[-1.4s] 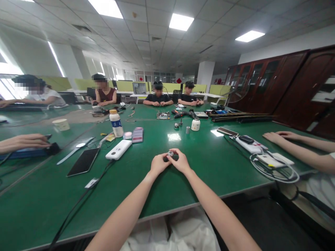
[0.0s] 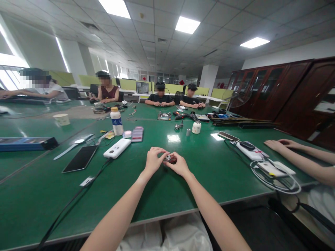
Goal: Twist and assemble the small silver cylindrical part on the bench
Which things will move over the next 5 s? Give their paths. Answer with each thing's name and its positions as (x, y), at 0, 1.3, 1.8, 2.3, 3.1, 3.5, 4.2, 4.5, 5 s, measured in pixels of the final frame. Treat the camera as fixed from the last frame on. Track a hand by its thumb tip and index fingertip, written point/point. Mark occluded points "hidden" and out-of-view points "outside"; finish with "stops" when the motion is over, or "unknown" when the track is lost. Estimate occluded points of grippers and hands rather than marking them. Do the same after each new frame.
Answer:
left hand: (168, 153)/(168, 154) (168, 155)/(169, 156) (167, 156)/(169, 156) (167, 155)/(167, 157) (168, 157)/(167, 156) (169, 156)/(167, 156) (168, 154)/(168, 154) (161, 155)/(161, 155) (164, 151)/(165, 151)

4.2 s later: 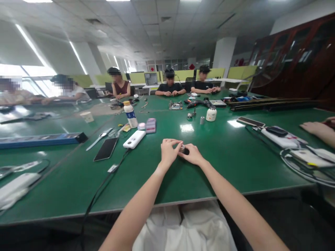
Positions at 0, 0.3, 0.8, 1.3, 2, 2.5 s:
left hand: (181, 143)/(181, 143) (174, 144)/(174, 144) (177, 140)/(178, 140) (183, 145)/(184, 145) (182, 146)/(184, 146) (183, 146)/(184, 141)

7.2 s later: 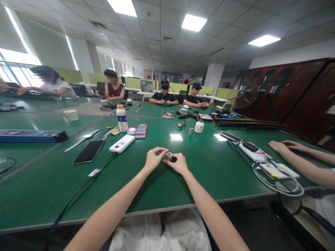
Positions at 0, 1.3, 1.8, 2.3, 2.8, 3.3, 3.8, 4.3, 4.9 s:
small silver cylindrical part: (169, 157) (170, 158) (169, 153) (170, 144) (169, 146) (170, 145) stops
left hand: (167, 151)/(167, 151) (169, 154)/(171, 154) (168, 149)/(169, 146) (169, 136)/(170, 135) (170, 135)/(169, 136) (169, 134)/(169, 136) (169, 134)/(170, 134) (167, 134)/(167, 135) (168, 132)/(168, 132)
right hand: (164, 161)/(168, 160) (165, 162)/(168, 159) (164, 157)/(169, 153) (168, 143)/(170, 141) (169, 142)/(169, 139) (168, 141)/(169, 139) (167, 141)/(169, 138) (169, 138)/(170, 136) (169, 138)/(169, 136)

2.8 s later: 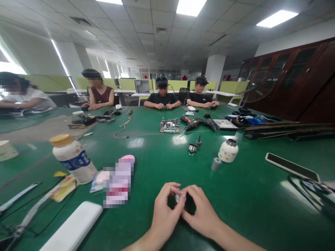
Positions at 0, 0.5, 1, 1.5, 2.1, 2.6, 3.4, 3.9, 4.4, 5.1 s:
small silver cylindrical part: (180, 198) (182, 197) (183, 193) (183, 186) (181, 190) (180, 193) (180, 192) (177, 189) (182, 195) (187, 187)
left hand: (182, 194)/(181, 197) (180, 192)/(179, 195) (180, 191)/(181, 188) (174, 186)/(174, 184) (177, 188)/(178, 184) (178, 189)/(180, 185) (178, 188)/(182, 186) (175, 185)/(177, 182) (180, 192)/(182, 191) (172, 187)/(173, 188)
right hand: (182, 207)/(180, 200) (179, 204)/(180, 198) (177, 203)/(180, 194) (179, 193)/(181, 185) (179, 197)/(178, 187) (179, 199)/(177, 190) (179, 199)/(177, 191) (180, 196)/(180, 191) (177, 203)/(176, 190) (184, 191)/(184, 182)

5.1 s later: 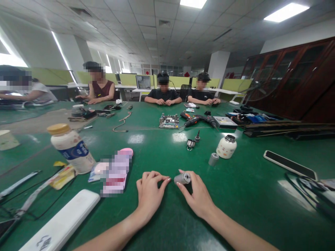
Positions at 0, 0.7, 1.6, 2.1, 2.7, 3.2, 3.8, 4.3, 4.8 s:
small silver cylindrical part: (183, 178) (180, 182) (177, 185) (177, 184) (176, 185) (176, 185) (175, 185) (177, 183) (178, 186)
left hand: (169, 180)/(170, 180) (167, 180)/(169, 178) (174, 180)/(176, 179) (176, 182)/(179, 180) (169, 181)/(172, 178) (171, 177)/(173, 174) (174, 181)/(176, 179) (174, 181)/(176, 178) (175, 181)/(178, 178)
right hand: (180, 184)/(181, 175) (174, 188)/(179, 183) (174, 193)/(173, 182) (175, 193)/(174, 183) (174, 194)/(173, 183) (174, 195)/(175, 182) (174, 193)/(175, 182) stops

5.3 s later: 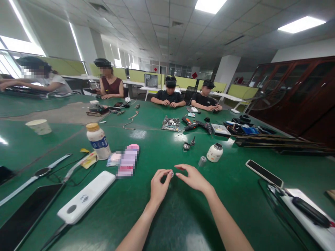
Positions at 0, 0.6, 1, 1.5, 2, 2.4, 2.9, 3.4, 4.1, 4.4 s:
left hand: (172, 173)/(173, 171) (172, 179)/(173, 170) stops
right hand: (176, 175)/(173, 168) (170, 174)/(169, 171) (177, 167)/(181, 169) (177, 168)/(183, 170) (171, 172)/(176, 176) (171, 172)/(175, 173) (175, 173)/(179, 173) (176, 170)/(180, 171) (174, 174)/(173, 175) (173, 175)/(172, 174)

